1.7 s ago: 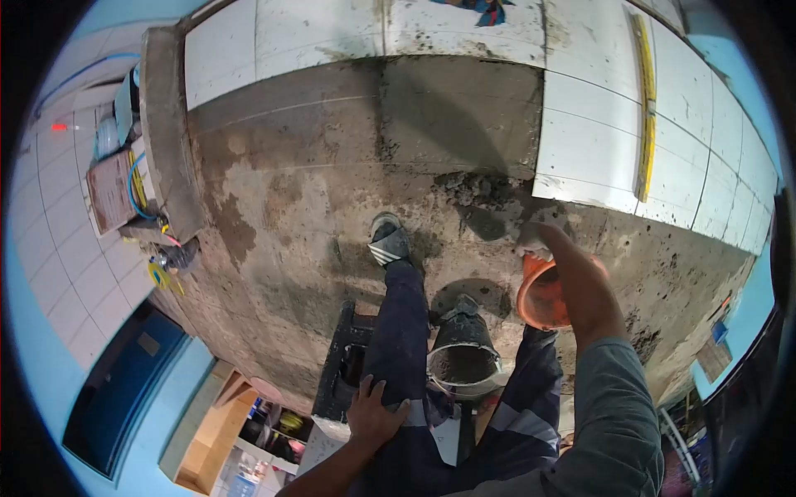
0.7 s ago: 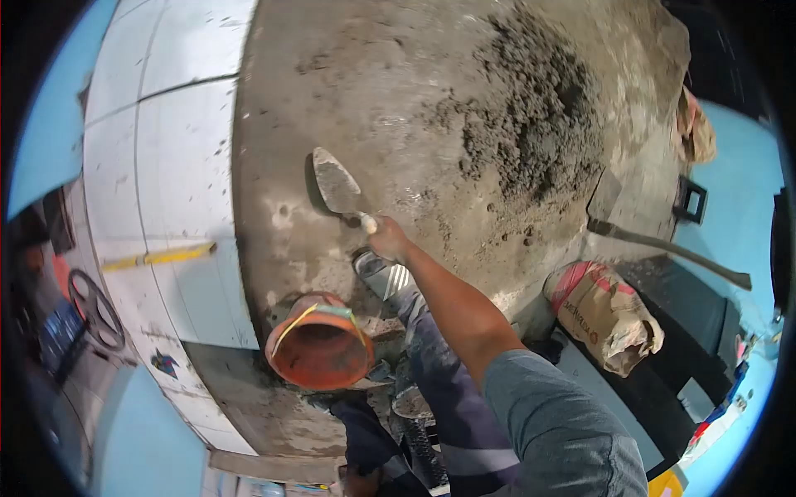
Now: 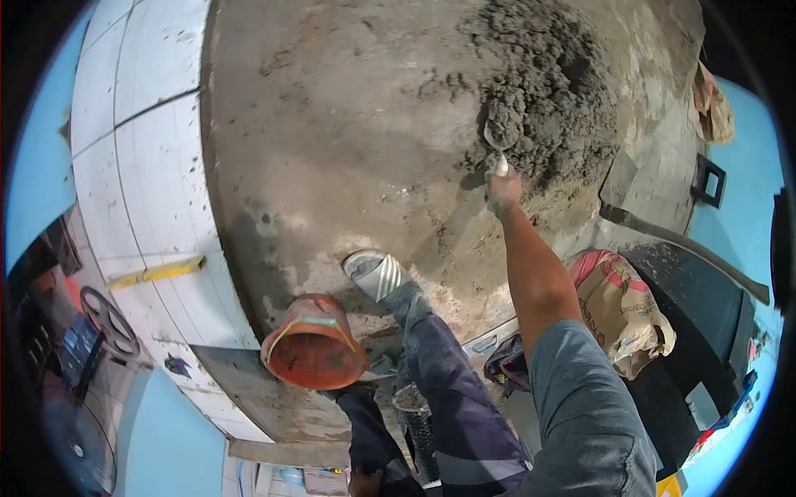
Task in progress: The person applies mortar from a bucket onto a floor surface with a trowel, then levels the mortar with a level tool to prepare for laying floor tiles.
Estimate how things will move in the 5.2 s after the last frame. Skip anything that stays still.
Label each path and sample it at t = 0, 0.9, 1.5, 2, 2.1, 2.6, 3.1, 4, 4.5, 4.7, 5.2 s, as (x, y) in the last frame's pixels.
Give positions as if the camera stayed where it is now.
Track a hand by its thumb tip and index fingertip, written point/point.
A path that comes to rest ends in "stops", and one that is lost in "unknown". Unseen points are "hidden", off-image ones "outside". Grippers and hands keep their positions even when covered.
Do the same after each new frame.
metal masonry trowel: (501, 137) (281, 417) (291, 385) (285, 401) (287, 397) (268, 424) (307, 169) (486, 133) (276, 328) (250, 404) (300, 423)
left hand: (384, 470)/(360, 466) (369, 485)/(363, 478) (361, 488)/(360, 480) (361, 486)/(360, 478) (360, 486)/(358, 478) (367, 478)/(358, 472) (375, 468)/(359, 467) (379, 469)/(364, 469) (370, 477)/(361, 472) (371, 482)/(365, 476) (372, 484)/(368, 476)
right hand: (489, 173)/(494, 167) (306, 428)/(295, 420) (291, 385)/(287, 370) (280, 404)/(285, 389) (283, 398)/(290, 384) (297, 425)/(287, 414) (332, 209)/(348, 194) (492, 150)/(509, 152) (315, 367)/(320, 348) (280, 418)/(270, 409) (298, 419)/(289, 409)

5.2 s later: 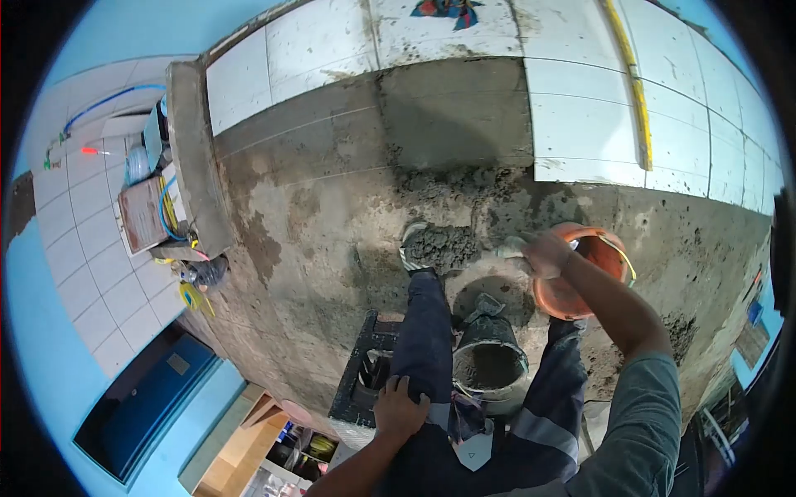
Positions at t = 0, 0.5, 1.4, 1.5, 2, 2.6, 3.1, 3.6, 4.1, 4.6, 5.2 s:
metal masonry trowel: (463, 247) (479, 203) (674, 302) (677, 295) (672, 333) (669, 351) (660, 451) hidden outside outside outside
left hand: (423, 398)/(403, 377) (413, 389)/(395, 369) (471, 387)/(453, 366) (492, 390)/(469, 371) (516, 401)/(504, 382) (520, 405)/(508, 387) (422, 309)/(407, 291) (125, 259)/(133, 250) (190, 369)/(197, 356) (145, 321)/(156, 308) (109, 243)/(110, 234)
right hand: (518, 265)/(512, 241) (514, 212)/(510, 202) (668, 316)/(657, 317) (666, 312)/(658, 312) (664, 338)/(660, 341) (661, 363)/(655, 364) (642, 472)/(633, 470) outside outside outside outside

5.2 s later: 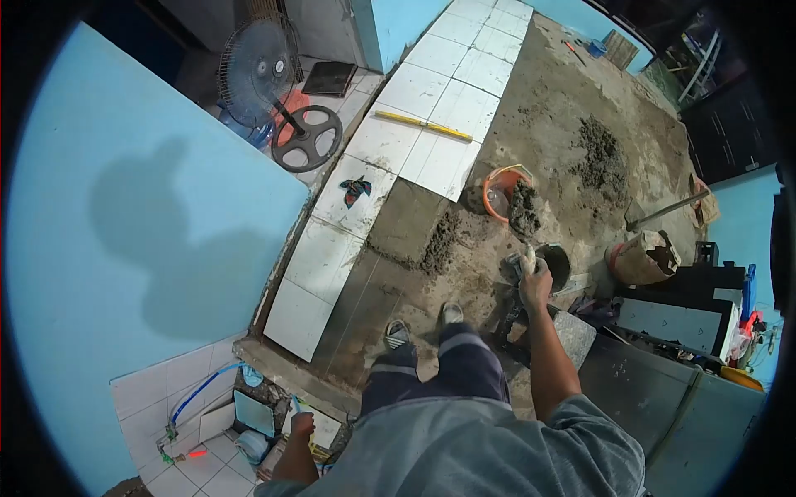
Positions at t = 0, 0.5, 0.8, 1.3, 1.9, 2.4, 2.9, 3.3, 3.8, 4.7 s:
metal masonry trowel: (525, 221) (484, 219) (465, 223) (465, 229) (472, 230) (460, 235) (450, 222) (466, 235) (450, 223) (441, 233)
thin white guide string: hidden (402, 285) (402, 285) (411, 279) (412, 282) (418, 279) stops
left hand: (314, 423)/(310, 418) (387, 319)/(382, 311) (402, 296)/(401, 288) (405, 289)/(402, 278) (406, 287)/(405, 287) (410, 287)/(409, 288) (410, 285)/(409, 286) (411, 283)/(409, 285) (408, 282)/(407, 281) (406, 275)/(405, 280)
right hand: (525, 259)/(533, 260) (479, 241)/(489, 238) (466, 245)/(473, 239) (473, 247)/(475, 246) (480, 248)/(482, 244) (460, 246)/(460, 245) (451, 237)/(454, 239) (469, 247)/(470, 244) (451, 237)/(452, 235) (448, 251)/(449, 247)

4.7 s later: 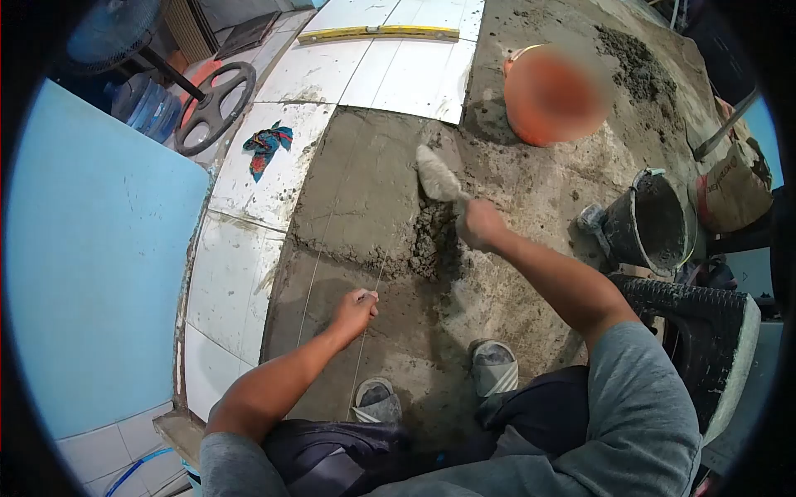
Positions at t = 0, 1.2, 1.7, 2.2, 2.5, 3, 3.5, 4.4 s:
metal masonry trowel: (440, 180) (496, 204) (446, 202) (425, 257) (484, 249) (425, 246) (484, 190) (447, 312)
right hand: (465, 218)/(464, 209) (510, 244)/(511, 228) (451, 247)/(457, 238) (462, 294)/(464, 283) (480, 287)/(484, 279) (443, 281)/(451, 291) (488, 225)/(489, 218) (496, 321)/(490, 311)

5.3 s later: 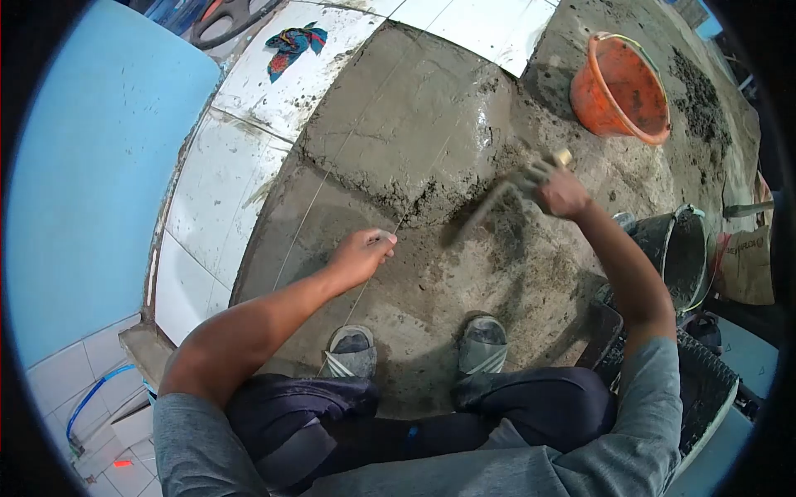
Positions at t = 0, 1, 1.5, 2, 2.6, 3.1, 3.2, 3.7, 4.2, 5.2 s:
metal masonry trowel: (489, 207) (490, 149) (523, 179) (413, 215) (408, 219) (485, 217) (514, 257) (490, 230) (484, 221) (409, 57)
thin white guide string: (394, 235) (392, 241) (389, 241) (377, 259) (357, 260) (363, 264) (365, 271) (360, 283) stops
left hand: (394, 238)/(391, 248) (392, 265)/(386, 243) (383, 256)/(386, 248) (369, 274)/(374, 263) (351, 275)/(356, 267) (355, 274)/(359, 267) (357, 284)/(362, 276) (353, 299)/(356, 293) (360, 297)/(361, 293) (359, 300)/(362, 296)
right hand: (529, 195)/(517, 183) (483, 192)/(490, 179) (522, 222)/(521, 205) (406, 269)/(411, 263) (409, 277)/(422, 256) (526, 255)/(527, 239) (562, 287)/(558, 271) (511, 248)/(517, 246) (510, 252)/(514, 246) (456, 118)/(445, 78)

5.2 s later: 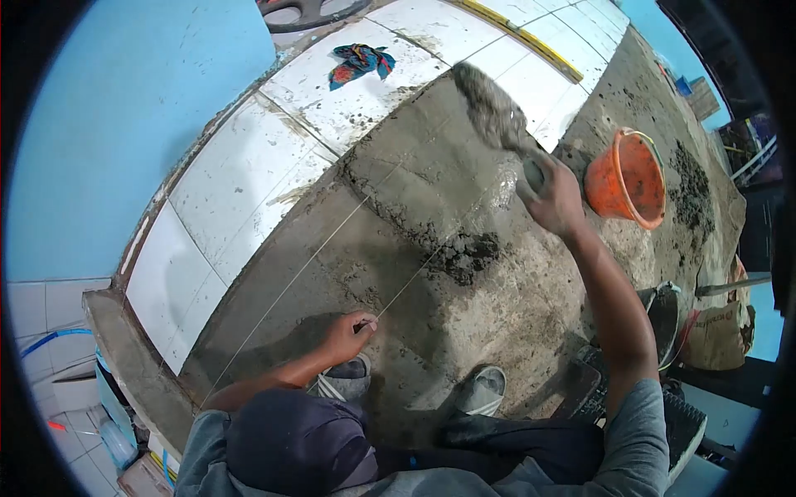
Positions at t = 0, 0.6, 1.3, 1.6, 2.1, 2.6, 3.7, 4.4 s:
metal masonry trowel: (498, 118) (464, 124) (531, 266) (525, 300) (475, 293) (493, 136) (448, 124) (460, 151)
thin white guide string: (326, 241) (326, 241) (326, 241) (326, 241) (326, 241) (326, 241) (313, 244) (309, 245)
left hand: (375, 327)/(375, 323) (369, 335)/(370, 328) (372, 328)/(373, 322) (370, 330)/(371, 324) (364, 326)/(366, 322) (314, 258)/(306, 238) (306, 251)/(306, 247) (300, 253)/(301, 250)
right hand: (520, 181)/(521, 145) (496, 173)/(491, 162) (558, 318)/(555, 296) (557, 331)/(549, 312) (529, 328)/(517, 310) (529, 195)/(527, 174) (488, 167)/(481, 143) (488, 168)/(492, 173)

